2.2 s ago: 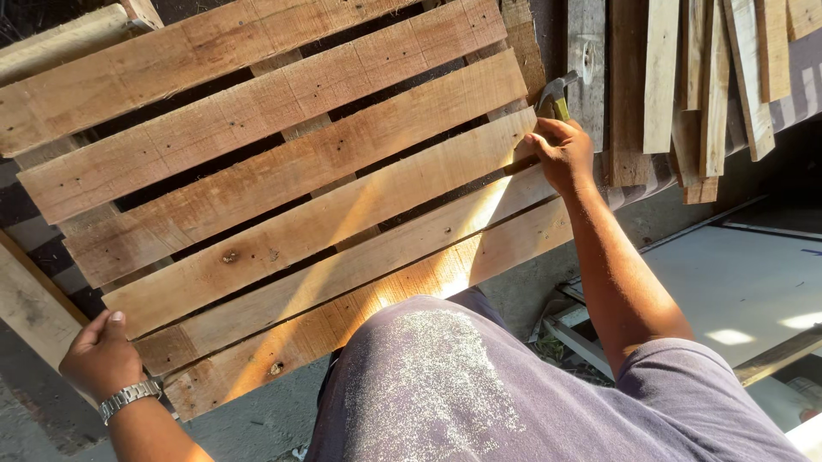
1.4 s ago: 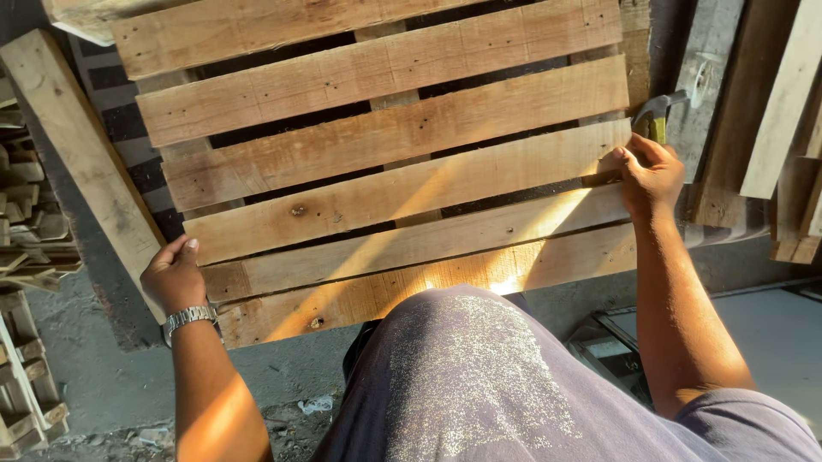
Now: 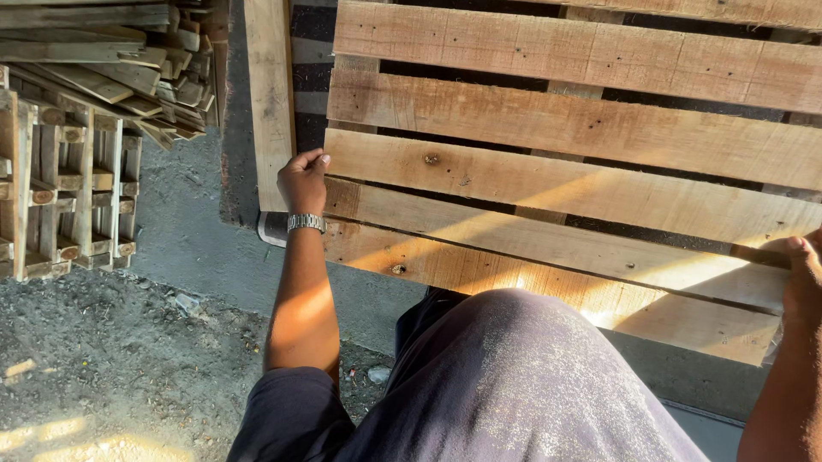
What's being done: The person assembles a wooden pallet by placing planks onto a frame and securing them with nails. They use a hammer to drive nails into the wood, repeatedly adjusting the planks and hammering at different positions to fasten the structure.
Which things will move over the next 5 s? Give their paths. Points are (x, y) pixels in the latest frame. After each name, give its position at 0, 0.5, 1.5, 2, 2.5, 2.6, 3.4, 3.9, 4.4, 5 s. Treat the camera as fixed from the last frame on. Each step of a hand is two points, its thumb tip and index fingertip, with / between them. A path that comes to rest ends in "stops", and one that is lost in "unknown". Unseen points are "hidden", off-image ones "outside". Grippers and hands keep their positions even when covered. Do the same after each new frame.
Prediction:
pale plank with a dark knot: (559, 184) (539, 191) stops
narrow rough-sawn plank: (546, 243) (524, 234) (542, 242) (541, 246) (540, 256) (546, 264) (549, 278) (554, 270) stops
left hand: (327, 156)/(322, 150) (320, 200)/(313, 194) (314, 200)/(310, 197) (313, 204)/(310, 198) (318, 201)/(314, 193) (312, 207)/(315, 193) (334, 202)/(329, 189) (333, 197)/(329, 191) (325, 198)/(321, 196) (343, 215)/(339, 212)
right hand: (792, 221)/(778, 223) (796, 292)/(803, 280) (778, 289)/(789, 284) (782, 289)/(792, 283) (783, 290)/(789, 280) (788, 302)/(800, 281) (783, 297)/(793, 287) (783, 291)/(794, 280) (792, 292)/(781, 275) (800, 303)/(803, 293)

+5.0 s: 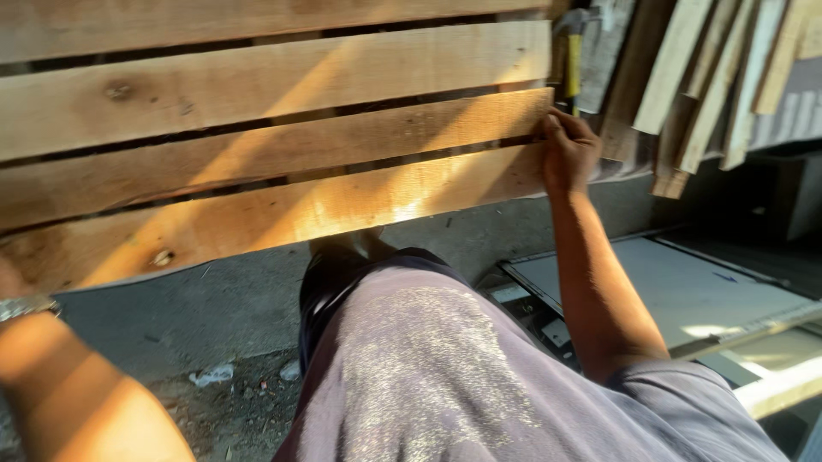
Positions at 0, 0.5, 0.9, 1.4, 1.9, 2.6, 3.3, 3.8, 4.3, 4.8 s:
narrow rough-sawn plank: (283, 150) (281, 151) (281, 163) (294, 156) (296, 149) (283, 156) (307, 150) (325, 147) (323, 142) (310, 142)
left hand: (13, 204)/(7, 202) (41, 257)/(40, 256) (42, 268)/(43, 268) (30, 261)/(32, 263) (21, 230)/(22, 234) (15, 212)/(15, 218) outside outside outside outside
right hand: (551, 113)/(551, 104) (548, 117)/(546, 114) (534, 129)/(550, 103) (571, 88)/(572, 68) (547, 92)/(556, 70) (529, 104)/(539, 97) (537, 101)/(544, 96) (544, 83)/(537, 82) (523, 94)/(520, 97) (542, 86)/(540, 81)

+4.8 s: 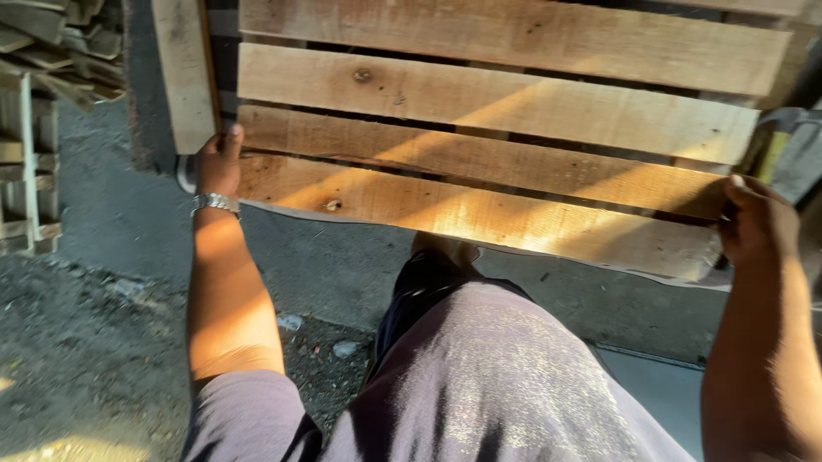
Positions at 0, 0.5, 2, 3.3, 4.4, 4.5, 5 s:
wide brown plank: (501, 35) (501, 35) (501, 35) (501, 35) (501, 34) (501, 37) (490, 16)
pinkish plank with nail holes: (706, 4) (706, 4) (706, 4) (706, 4) outside outside outside
left hand: (244, 115)/(243, 129) (214, 125)/(222, 129) (297, 360)/(302, 349) (214, 77)/(207, 63) outside outside (266, 27)/outside
right hand: (730, 176)/(728, 170) (764, 174)/(730, 180) (467, 375)/(471, 370) (747, 134)/(794, 112) (734, 8)/outside (733, 14)/(788, 6) (710, 75)/(734, 91)

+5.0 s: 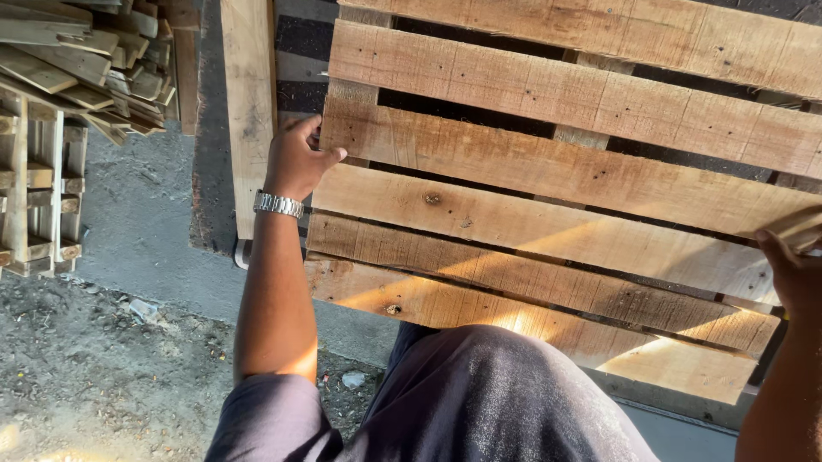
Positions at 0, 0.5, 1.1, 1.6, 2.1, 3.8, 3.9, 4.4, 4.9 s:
narrow rough-sawn plank: (533, 277) (533, 277) (533, 277) (533, 277) (533, 277) (517, 282) (518, 283) (531, 289) (550, 292)
left hand: (343, 153)/(317, 117) (341, 143)/(323, 107) (321, 179)/(315, 174) (317, 171)/(314, 167) (312, 210)/(304, 206) unknown
right hand: (759, 227)/(779, 240) (755, 225)/(769, 224) (746, 260)/(768, 272) (748, 263)/(798, 256) (753, 279)/(762, 287) (761, 337)/(762, 327) (764, 337)/(765, 327) (774, 339)/(779, 330) (791, 323)/(805, 309)

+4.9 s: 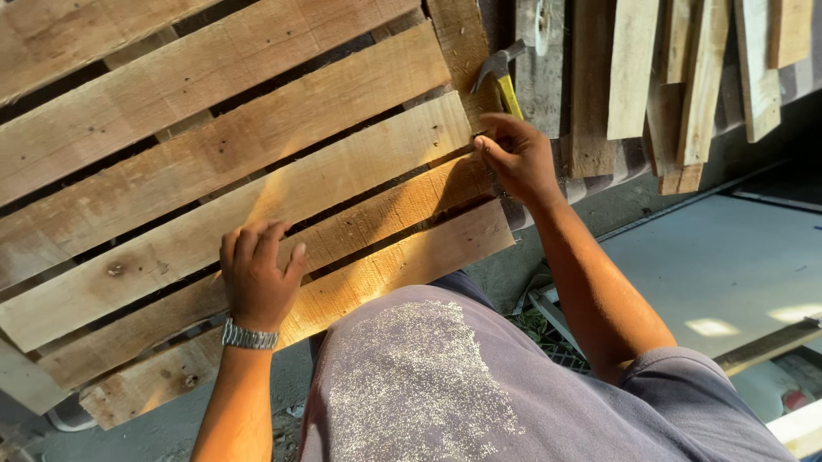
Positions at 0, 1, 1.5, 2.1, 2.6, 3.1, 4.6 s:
left hand: (305, 244)/(286, 218) (304, 223)/(279, 174) (298, 182)/(279, 150) (304, 151)/(280, 109) (282, 112)/(261, 87) (259, 86)/(231, 49) (257, 84)/(231, 46)
right hand: (476, 142)/(480, 121) (459, 122)/(458, 95) (451, 87)/(458, 53) (442, 66)/(437, 37) (436, 26)/outside outside outside

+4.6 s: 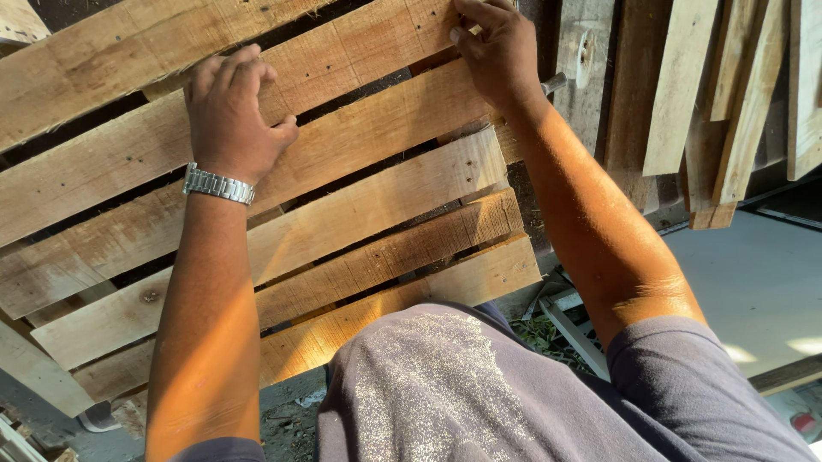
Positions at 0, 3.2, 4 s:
pinkish plank with nail holes: (216, 113) (181, 124) (181, 124)
claw hammer with yellow handle: (550, 92) outside outside
left hand: (291, 118)/(268, 82) outside outside
right hand: (455, 31)/outside outside outside

